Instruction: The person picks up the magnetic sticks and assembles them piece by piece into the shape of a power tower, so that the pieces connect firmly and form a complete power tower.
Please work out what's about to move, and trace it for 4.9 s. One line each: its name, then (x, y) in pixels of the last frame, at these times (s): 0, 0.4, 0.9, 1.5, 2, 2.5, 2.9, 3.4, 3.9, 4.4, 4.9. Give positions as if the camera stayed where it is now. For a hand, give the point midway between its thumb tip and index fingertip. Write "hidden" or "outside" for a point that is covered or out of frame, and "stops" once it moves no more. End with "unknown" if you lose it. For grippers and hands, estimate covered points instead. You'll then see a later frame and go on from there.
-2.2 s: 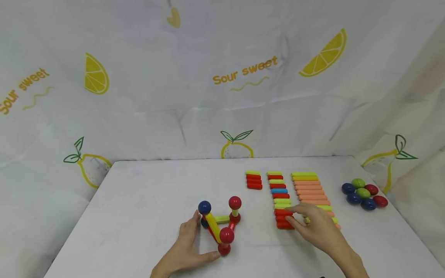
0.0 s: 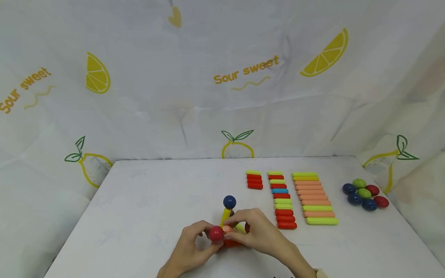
long peach magnetic stick: (228, 229) (228, 235) (230, 236) (214, 234) (212, 231) (219, 227) (224, 227) (229, 216) stops
long lime magnetic stick: (322, 221) (322, 221) (322, 221) (322, 221) (318, 222) (302, 216) (255, 214) (229, 231) (231, 237) (232, 238) (234, 240)
left hand: (225, 240) (225, 239) (230, 240) (216, 234) (223, 238) (228, 238) (232, 239) (223, 231) (222, 234) (229, 246) (229, 250)
right hand: (228, 234) (227, 238) (231, 232) (307, 217) (317, 226) (299, 218) (254, 216) (225, 236) (226, 240) (226, 242) (246, 200)

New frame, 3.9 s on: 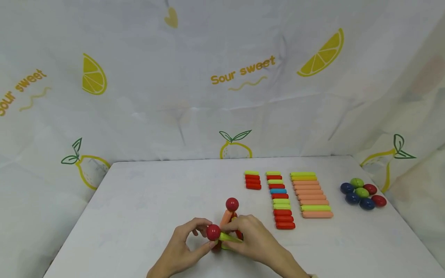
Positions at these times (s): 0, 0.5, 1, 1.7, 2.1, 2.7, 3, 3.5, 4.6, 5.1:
short red magnetic stick: (253, 187) (253, 187) (252, 188) (251, 188) (253, 191) (232, 231) (232, 231) (230, 233) (209, 224) (211, 222)
short red magnetic stick: (252, 182) (252, 182) (252, 182) (252, 182) (252, 182) (252, 182) (252, 182) (252, 182) (244, 191) (225, 230)
left hand: (220, 235) (227, 247) (228, 251) (228, 251) (228, 248) (228, 247) (228, 246) (224, 245) (222, 235) (228, 235)
right hand: (224, 241) (224, 243) (244, 200) (255, 191) (256, 193) (232, 234) (231, 236) (245, 200) (244, 193) (223, 235)

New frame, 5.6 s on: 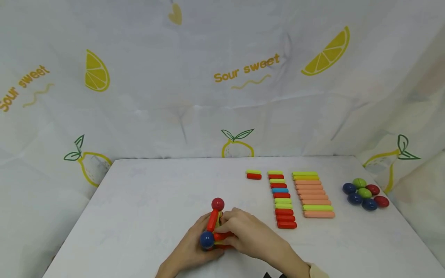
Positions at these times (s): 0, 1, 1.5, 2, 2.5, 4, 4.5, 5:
magnetic stick and ball tower: (216, 229) (221, 230) (222, 229) (222, 216) (218, 216) (225, 221) stops
long peach magnetic stick: hidden (233, 232) (233, 232) (224, 225) (223, 225) (226, 235) (232, 236) hidden
long lime magnetic stick: hidden (222, 223) (222, 222) (223, 211) hidden (229, 217) stops
short red magnetic stick: (213, 221) (219, 215) (220, 213) (222, 201) (222, 199) (232, 212) stops
short red magnetic stick: (222, 236) (215, 233) (215, 231) (210, 210) (210, 208) (215, 211) stops
short red magnetic stick: (254, 176) (252, 179) (251, 188) (234, 198) (224, 211) (223, 226) (227, 226) (227, 226)
short lime magnetic stick: (253, 171) (253, 171) (253, 171) (253, 171) (253, 171) (253, 171) (250, 172) (245, 183)
left hand: (229, 235) (217, 227) (226, 236) (216, 221) (219, 213) (225, 216) (230, 217) (233, 216)
right hand: (222, 241) (257, 183) (253, 189) (235, 200) (226, 217) (253, 206) (256, 178) (248, 183)

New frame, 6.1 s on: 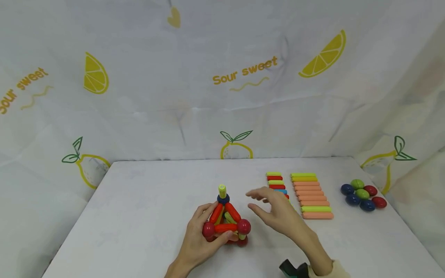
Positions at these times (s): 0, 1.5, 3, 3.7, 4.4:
magnetic stick and ball tower: (227, 220) (229, 229) (229, 225) (230, 223) (231, 219)
short red magnetic stick: (233, 212) (230, 214) (221, 213) stops
short red magnetic stick: (216, 214) (219, 229) (228, 231) (231, 226) (231, 226)
short red magnetic stick: (226, 228) (237, 231) (238, 217) (239, 212) (239, 212)
short lime magnetic stick: (222, 191) (212, 205) (208, 220) (212, 222) (213, 218)
short red magnetic stick: hidden (251, 210) (231, 193) stops
short red magnetic stick: hidden hidden (282, 222) (248, 224) (249, 218)
left hand: (232, 217) (228, 228) (223, 227) (225, 227) (226, 224)
right hand: (253, 204) (254, 211) (283, 226) (249, 226) (346, 190)

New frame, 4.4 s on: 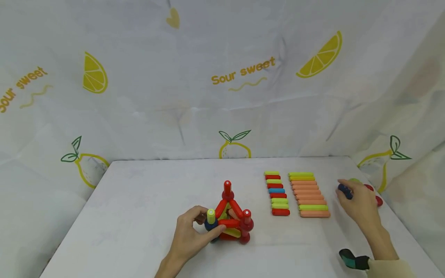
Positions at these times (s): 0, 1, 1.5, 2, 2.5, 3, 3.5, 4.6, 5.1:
blue magnetic ball: (343, 188) (283, 173) (228, 178) stops
blue magnetic ball: (365, 204) (365, 204) (365, 204) (365, 204) (364, 202) (365, 209) (327, 186) (207, 209) (208, 207)
right hand: (342, 189) (286, 178) (228, 182) (289, 173) (367, 202) (371, 211) (328, 191) (207, 216) (293, 173)

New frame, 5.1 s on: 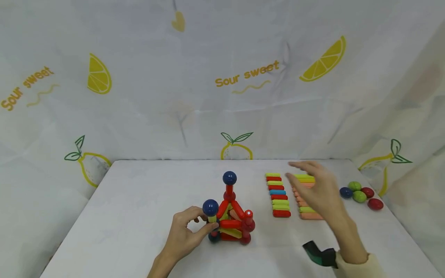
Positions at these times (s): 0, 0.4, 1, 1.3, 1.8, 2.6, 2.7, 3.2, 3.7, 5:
blue magnetic ball: (346, 192) (345, 193) (337, 199) (292, 183) (249, 206) (251, 205) (251, 205) (251, 205) (251, 205) hidden
long peach magnetic stick: (312, 216) (312, 216) (312, 216) (312, 216) (312, 216) (312, 216) (310, 216) (307, 213) (241, 192) (231, 218)
left hand: (221, 221) (221, 222) (221, 221) (221, 221) (221, 220) (218, 212) stops
right hand: (295, 175) (353, 194) (338, 198) (293, 187) (246, 213) (311, 214) (314, 218) (306, 212) (241, 193) (227, 218)

